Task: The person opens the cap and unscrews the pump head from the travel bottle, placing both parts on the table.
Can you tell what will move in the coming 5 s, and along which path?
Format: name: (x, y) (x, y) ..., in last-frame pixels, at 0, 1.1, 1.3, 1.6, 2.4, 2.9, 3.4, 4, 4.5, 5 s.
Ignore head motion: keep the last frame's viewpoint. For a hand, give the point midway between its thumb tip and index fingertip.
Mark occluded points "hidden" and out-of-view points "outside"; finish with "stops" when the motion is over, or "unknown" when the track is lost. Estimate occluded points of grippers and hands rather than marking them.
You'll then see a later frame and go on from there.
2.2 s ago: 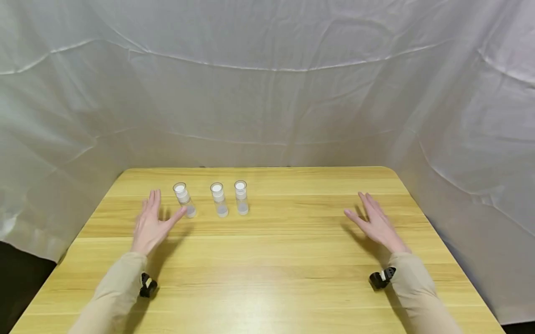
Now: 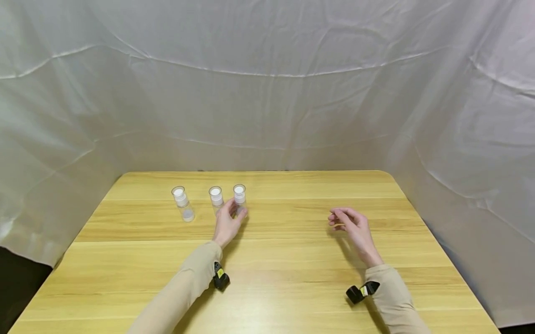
clear travel bottle body: (242, 210) (256, 227) (259, 231) (264, 238) (274, 247) stops
white pump head: (240, 194) (255, 213) (259, 216) (264, 224) (274, 233) stops
clear plastic cap: (239, 191) (255, 209) (259, 213) (264, 220) (274, 230) (273, 230) (274, 230) (274, 230) (277, 222) (301, 203)
left hand: (245, 204) (260, 222) (263, 227) (271, 235) (282, 242) stops
right hand: (334, 211) (329, 213) (326, 213) (322, 214) (285, 228) (273, 234) (272, 234) (272, 234) (276, 226) (299, 205)

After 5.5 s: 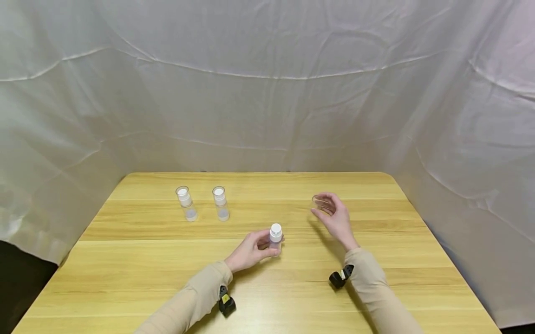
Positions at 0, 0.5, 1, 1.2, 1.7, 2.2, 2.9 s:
right hand: (316, 203) (321, 205) (321, 205) (321, 206) (322, 206) (329, 205) (298, 229)

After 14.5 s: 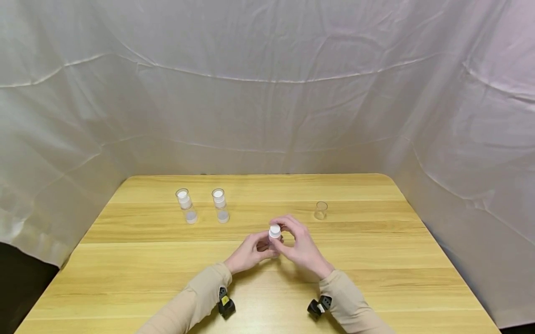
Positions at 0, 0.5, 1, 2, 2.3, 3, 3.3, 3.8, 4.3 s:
white pump head: (275, 234) (275, 234) (275, 232) (275, 232) (275, 232) (278, 228) (279, 226) (290, 223) (299, 224)
right hand: (272, 233) (272, 233) (271, 232) (271, 232) (272, 232) (278, 227) (281, 225) (291, 222) (299, 223)

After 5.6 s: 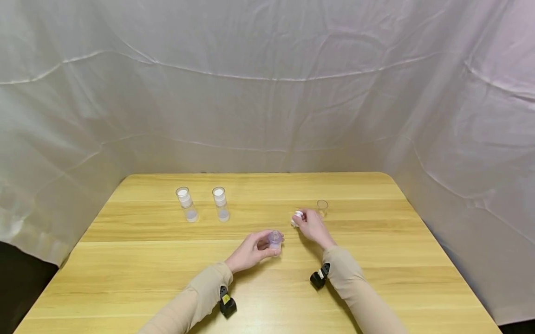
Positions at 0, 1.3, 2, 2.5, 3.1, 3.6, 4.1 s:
clear travel bottle body: (275, 243) (275, 243) (275, 243) (275, 243) (273, 231) (272, 216) (272, 208)
left hand: (284, 244) (283, 244) (283, 244) (283, 243) (279, 230) (278, 215) (278, 206)
right hand: (297, 217) (299, 217) (300, 219) (303, 223) (303, 227) (303, 231) (303, 232)

